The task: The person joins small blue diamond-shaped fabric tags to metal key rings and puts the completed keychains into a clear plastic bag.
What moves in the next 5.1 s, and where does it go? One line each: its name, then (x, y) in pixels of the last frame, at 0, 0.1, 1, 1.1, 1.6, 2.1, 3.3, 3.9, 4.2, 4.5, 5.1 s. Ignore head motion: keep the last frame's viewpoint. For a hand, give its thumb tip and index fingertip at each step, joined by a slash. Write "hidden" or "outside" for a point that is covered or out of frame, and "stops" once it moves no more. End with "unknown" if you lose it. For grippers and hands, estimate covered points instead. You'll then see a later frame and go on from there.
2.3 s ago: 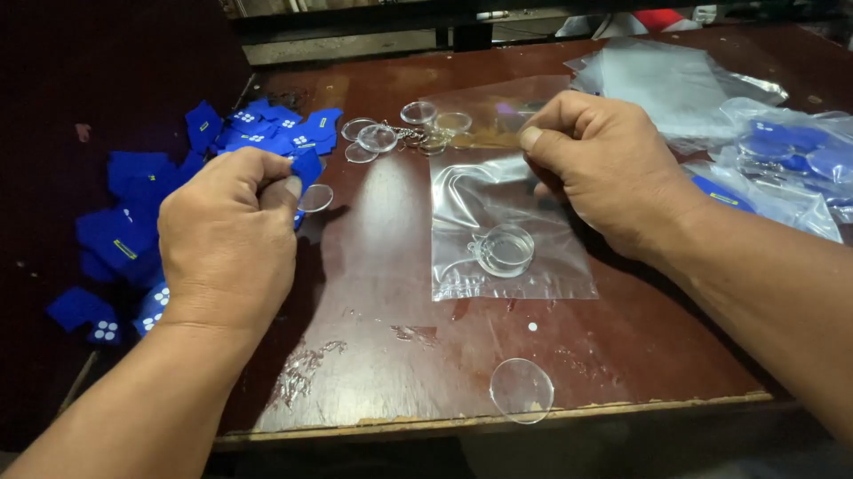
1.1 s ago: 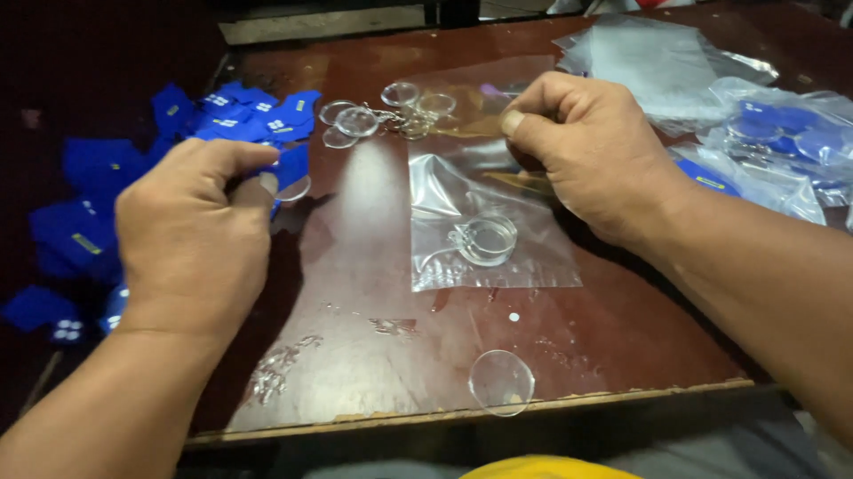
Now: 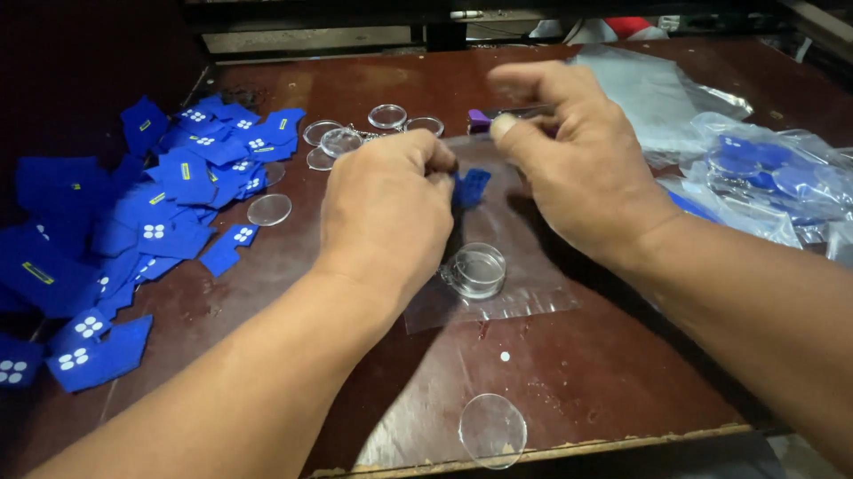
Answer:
clear plastic bag containing key rings: (490, 233) (490, 233) (490, 233) (490, 233) (490, 233) (490, 233) (450, 189) (448, 197) stops
blue fabric tag with white dots: (469, 188) (462, 177) (473, 52) (486, 54) (502, 49) (497, 37) (500, 133) (513, 117) (501, 120) (505, 122) (534, 94)
left hand: (441, 180)/(457, 179) (455, 164)/(461, 156) (508, 110)/(491, 134) (502, 115)/(471, 120) (546, 104)/(530, 148) (566, 151)/(555, 177) (402, 142)/(407, 149) (426, 132)/(419, 138) (433, 132)/(423, 137) (429, 149)/(428, 155) (420, 161)/(429, 167)
right hand: (502, 124)/(491, 83) (470, 156)/(451, 138) (471, 53)/(476, 60) (477, 28)/(499, 24) (504, 30)/(519, 24) (495, 31)/(514, 37) (504, 130)/(502, 126) (514, 112)/(524, 115) (505, 113)/(517, 126) (507, 112)/(516, 126) (545, 86)/(546, 98)

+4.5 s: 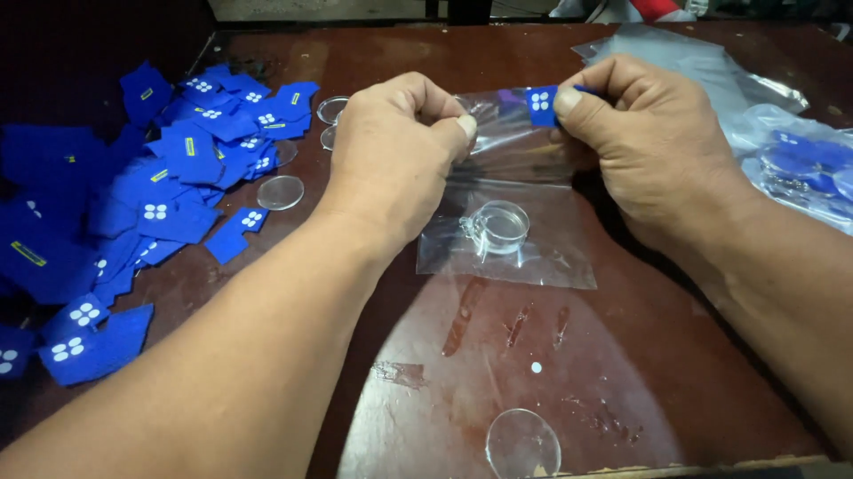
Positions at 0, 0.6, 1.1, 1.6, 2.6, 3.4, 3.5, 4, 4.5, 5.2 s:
clear plastic bag containing key rings: (507, 189) (510, 194) (507, 195) (505, 195) (507, 208) (509, 207) (511, 204) (520, 197) (514, 199) (505, 190)
blue fabric tag with white dots: (549, 104) (583, 73) (543, 62) (524, 88) (541, 80) (525, 95) (529, 91) (541, 83) (522, 103) (541, 99)
left hand: (464, 130)/(464, 137) (453, 144)/(463, 151) (454, 144)/(459, 151) (463, 144)/(461, 128) (458, 165)/(452, 154) (456, 149)/(456, 152) (456, 149)/(454, 153) (457, 135)/(458, 142) (450, 137)/(453, 141) (432, 119)/(433, 116)
right hand: (552, 92)/(562, 108) (596, 64)/(597, 77) (550, 57)/(551, 69) (524, 91)/(535, 99) (545, 79)/(553, 85) (532, 98)/(536, 106) (533, 99)/(533, 101) (527, 108)/(541, 115) (548, 70)/(523, 105) (548, 81)/(556, 99)

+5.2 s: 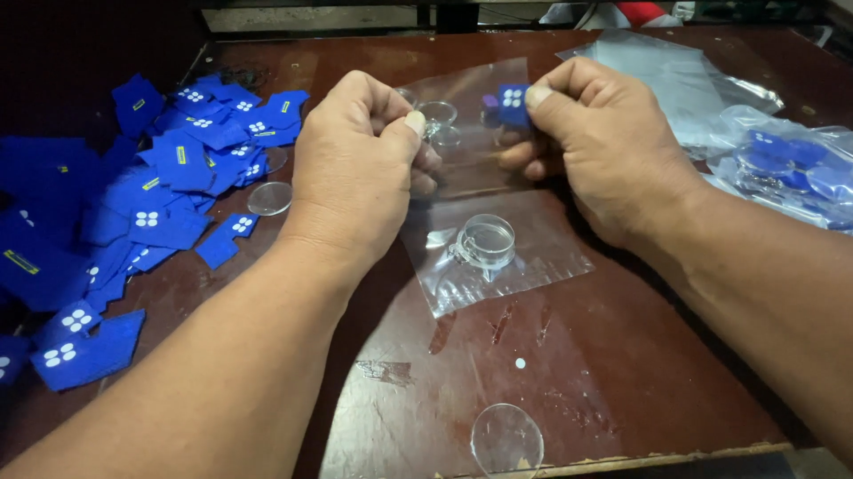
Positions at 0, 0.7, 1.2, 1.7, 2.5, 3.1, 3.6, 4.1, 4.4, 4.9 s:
clear plastic bag containing key rings: (480, 193) (469, 222) (455, 198) (459, 222) (456, 226) (460, 237) (465, 231) stops
blue fabric tag with white dots: (517, 105) (516, 112) (482, 151) (495, 196) (484, 85) (481, 99) (501, 86) (484, 96) (469, 114) (510, 78)
left hand: (412, 126)/(413, 124) (413, 145)/(419, 148) (395, 121)/(393, 124) (405, 145)/(409, 128) (418, 147)/(419, 143) (425, 142)/(433, 158) stops
right hand: (523, 88)/(531, 105) (524, 112)/(528, 110) (488, 142)/(493, 152) (498, 186)/(501, 195) (491, 88)/(499, 95) (491, 105)/(495, 112) (504, 100)/(513, 99) (491, 109)/(497, 116) (483, 123)/(489, 129) (507, 97)/(520, 101)

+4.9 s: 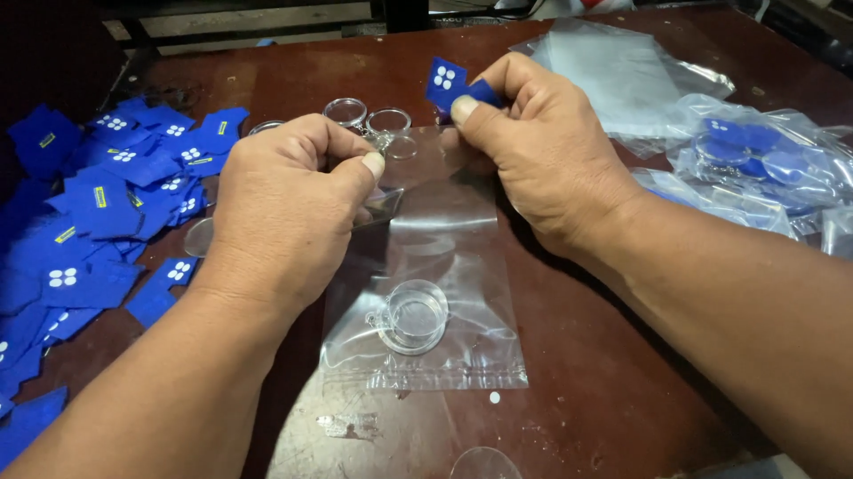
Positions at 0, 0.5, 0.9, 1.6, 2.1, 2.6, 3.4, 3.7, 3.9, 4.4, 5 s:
blue fabric tag with white dots: (456, 87) (432, 107) (416, 126) (438, 121) (431, 128) (434, 122) (416, 156) (430, 169) (436, 158) (449, 157) (454, 169)
right hand: (454, 106)/(468, 110) (439, 125)/(449, 133) (432, 136)/(442, 143) (455, 104)/(460, 125) (441, 123)/(449, 133) (458, 95)/(464, 130) (428, 149)/(439, 169) (430, 137)/(442, 163) (436, 130)/(444, 150) (449, 103)/(455, 127) (481, 87)/(463, 95)

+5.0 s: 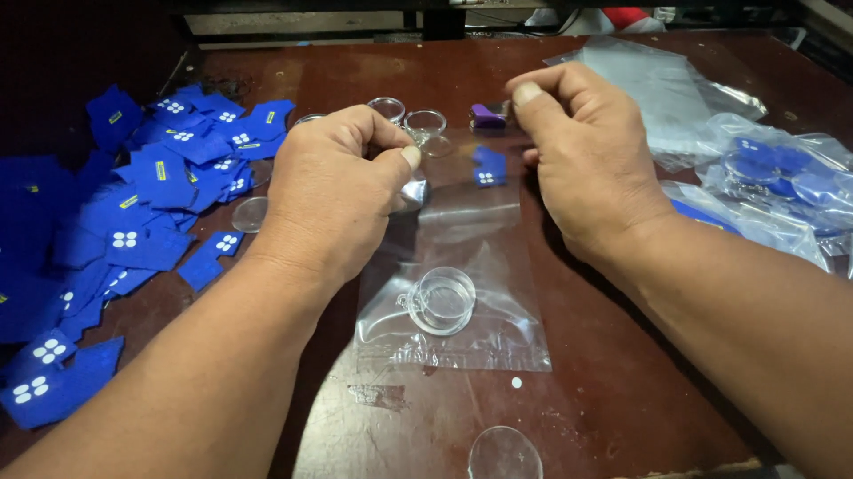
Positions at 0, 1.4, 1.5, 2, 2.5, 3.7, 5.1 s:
blue fabric tag with white dots: (489, 168) (513, 86) (508, 70) (471, 91) (468, 115) (462, 161) (492, 145)
left hand: (409, 158)/(414, 167) (406, 155)/(411, 164) (407, 154)/(412, 165) (407, 154)/(412, 163) (415, 155)/(417, 164) (402, 138)/(400, 164) (394, 136)/(394, 161)
right hand: (522, 91)/(504, 98) (516, 71)/(538, 73) (512, 54)/(530, 57) (484, 84)/(505, 87) (473, 118)/(492, 107) (507, 85)/(497, 96) (480, 146)/(491, 130)

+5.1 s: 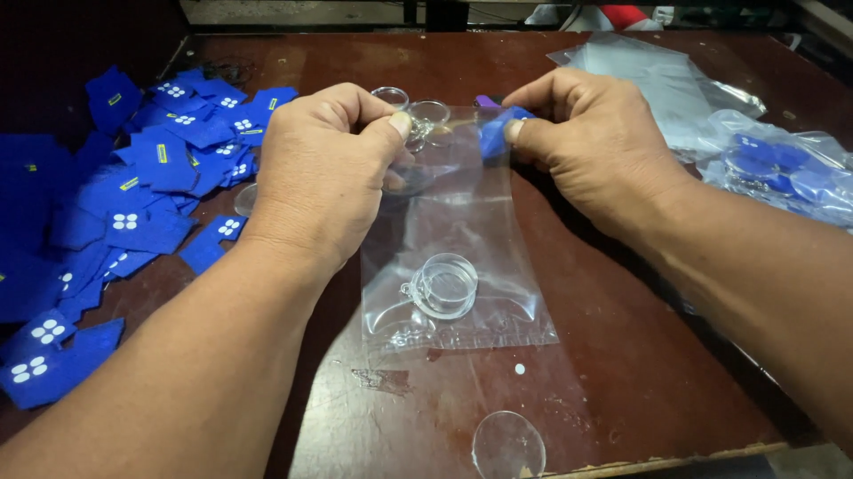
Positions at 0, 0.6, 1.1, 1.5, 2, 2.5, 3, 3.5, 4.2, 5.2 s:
blue fabric tag with white dots: (498, 133) (504, 121) (523, 102) (509, 51) (460, 102) (456, 130) (429, 140) (429, 140) (429, 140) (458, 156)
right hand: (485, 135)/(497, 119) (512, 117)/(515, 118) (534, 101)/(540, 101) (522, 52)/(531, 45) (469, 98)/(480, 97) (466, 106)/(474, 121) (507, 65)/(480, 94) (491, 145)/(466, 132) (452, 172)/(433, 165) (470, 159)/(486, 165)

